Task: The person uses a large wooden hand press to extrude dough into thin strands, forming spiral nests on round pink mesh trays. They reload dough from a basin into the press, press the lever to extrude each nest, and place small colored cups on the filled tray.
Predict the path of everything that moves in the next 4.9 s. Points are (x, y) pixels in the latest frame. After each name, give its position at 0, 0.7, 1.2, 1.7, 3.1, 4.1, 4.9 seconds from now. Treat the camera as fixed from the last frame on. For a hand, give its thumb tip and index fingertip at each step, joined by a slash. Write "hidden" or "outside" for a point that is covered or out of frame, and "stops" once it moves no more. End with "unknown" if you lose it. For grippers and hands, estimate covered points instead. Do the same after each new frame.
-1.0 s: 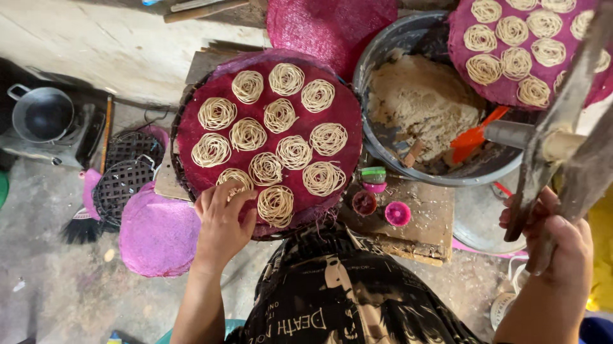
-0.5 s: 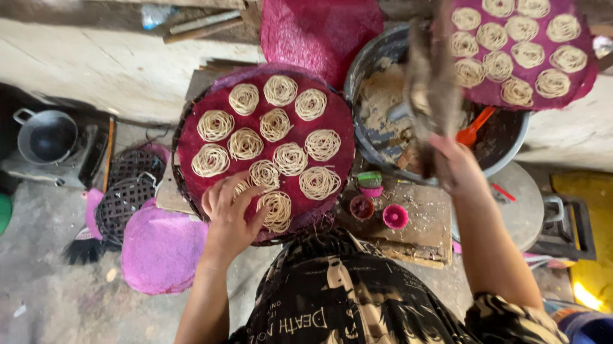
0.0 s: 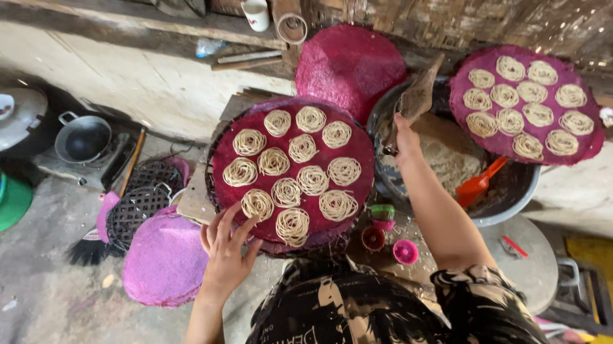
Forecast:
wooden hand press: (414, 100) (416, 77) (395, 91) stops
pink plastic cup: (405, 251) (405, 251) (405, 251) (405, 256) (373, 183) (411, 160) (388, 179)
blue plastic cup: hidden hidden hidden hidden (239, 239) (261, 240) (258, 239)
green plastic cup: hidden hidden hidden hidden (357, 189) (383, 167) (362, 191)
brown plastic cup: hidden hidden hidden hidden hidden (401, 163) (380, 183)
left hand: (261, 243)/(258, 217) (250, 251)/(242, 226) (253, 253)/(248, 237) (286, 245)/(282, 221) (265, 251)/(228, 216) (284, 261)/(250, 224) (264, 256)/(225, 224)
right hand: (394, 103)/(386, 113) (375, 69)/(413, 106) (409, 82)/(427, 97) (393, 277)/(400, 237) (370, 205)/(372, 169) (400, 185)/(406, 152) (386, 207)/(383, 167)

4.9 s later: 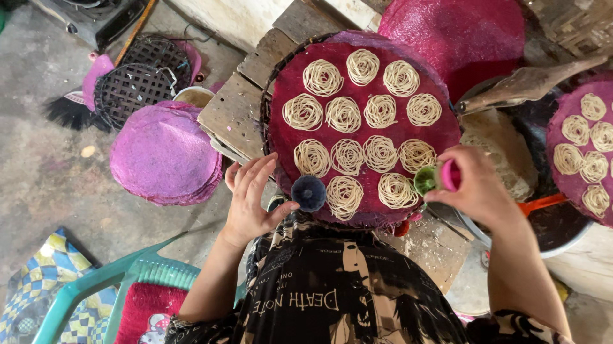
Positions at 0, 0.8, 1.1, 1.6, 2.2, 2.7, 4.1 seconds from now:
pink plastic cup: (451, 175) (393, 34) (385, 25) (282, 75) stops
brown plastic cup: (442, 176) hidden hidden (392, 44) stops
left hand: (299, 206)/(272, 161) (274, 200)/(239, 162) (272, 201)/(238, 164) (276, 198)/(247, 163) (263, 184)/(247, 162) (229, 119)/(222, 105) (295, 211)/(283, 203)
right hand: (428, 199)/(444, 158) (367, 53)/(399, 16) (354, 48)/(390, 8) (268, 103)/(281, 54) (489, 101)/(498, 76) (463, 162)/(460, 154) (434, 170)/(429, 143)

